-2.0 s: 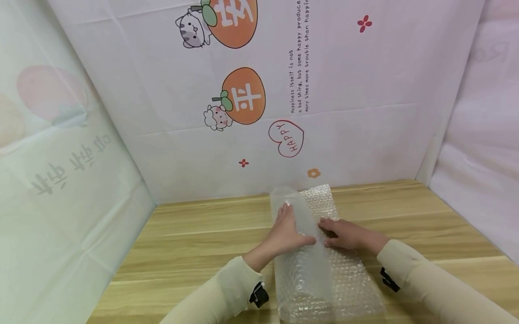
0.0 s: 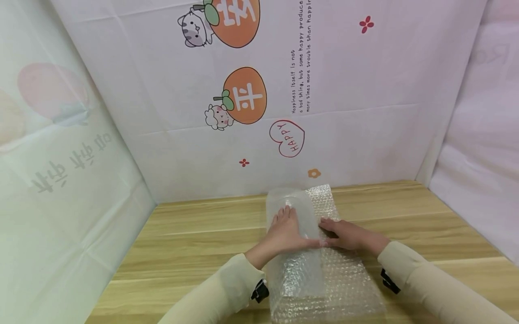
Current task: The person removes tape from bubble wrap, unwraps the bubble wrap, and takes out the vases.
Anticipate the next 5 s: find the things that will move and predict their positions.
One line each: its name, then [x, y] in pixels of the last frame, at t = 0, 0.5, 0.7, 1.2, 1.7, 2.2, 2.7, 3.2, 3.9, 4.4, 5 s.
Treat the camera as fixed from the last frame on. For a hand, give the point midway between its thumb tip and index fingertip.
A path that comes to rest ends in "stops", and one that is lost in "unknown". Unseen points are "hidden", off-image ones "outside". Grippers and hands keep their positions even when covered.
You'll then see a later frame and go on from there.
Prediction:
clear bubble wrap sheet: [314, 259] [313, 259] [311, 259] [306, 259] [300, 258] [295, 259] [291, 258] [288, 257] [284, 258] [279, 259] [278, 259]
left hand: [312, 223] [308, 222] [304, 221] [288, 217] [272, 216] [257, 221] [244, 229] [235, 233] [224, 234] [219, 245] [217, 254]

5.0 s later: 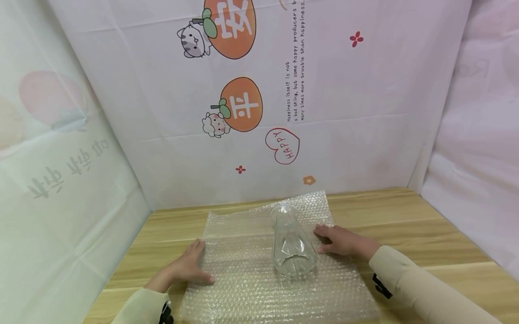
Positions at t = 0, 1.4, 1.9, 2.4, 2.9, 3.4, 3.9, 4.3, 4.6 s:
left hand: [213, 260] [216, 240] [241, 219] [267, 214] [283, 223] [287, 221] [294, 222] stops

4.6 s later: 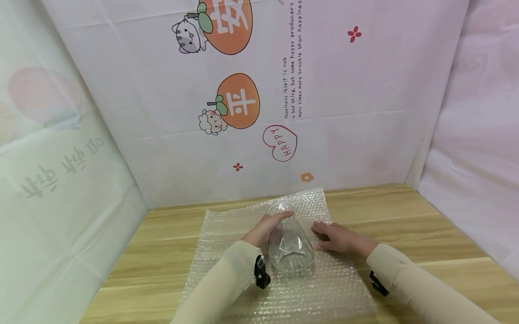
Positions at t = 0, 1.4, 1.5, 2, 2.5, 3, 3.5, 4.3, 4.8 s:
clear glass vase: [289, 238] [288, 239] [288, 239] [285, 239] [279, 234] [273, 228] [266, 221] [252, 216] [242, 211]
left hand: [292, 219] [290, 216] [290, 216] [289, 214] [283, 208] [279, 205] [268, 199] [251, 191] [244, 190]

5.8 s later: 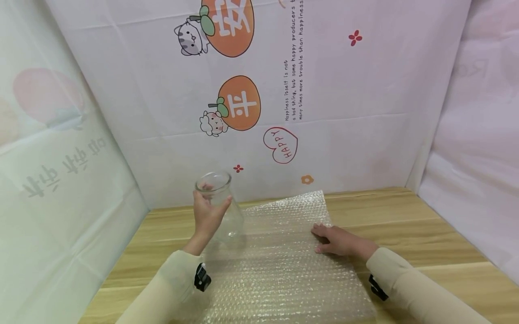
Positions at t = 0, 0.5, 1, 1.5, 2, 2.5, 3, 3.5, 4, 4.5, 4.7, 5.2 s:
clear glass vase: [222, 212] [208, 215] [190, 218] [176, 219] [166, 221] [156, 222] [151, 224] [145, 226] stops
left hand: [225, 190] [210, 193] [192, 198] [179, 200] [167, 203] [158, 205] [153, 208] [146, 209] [143, 209] stops

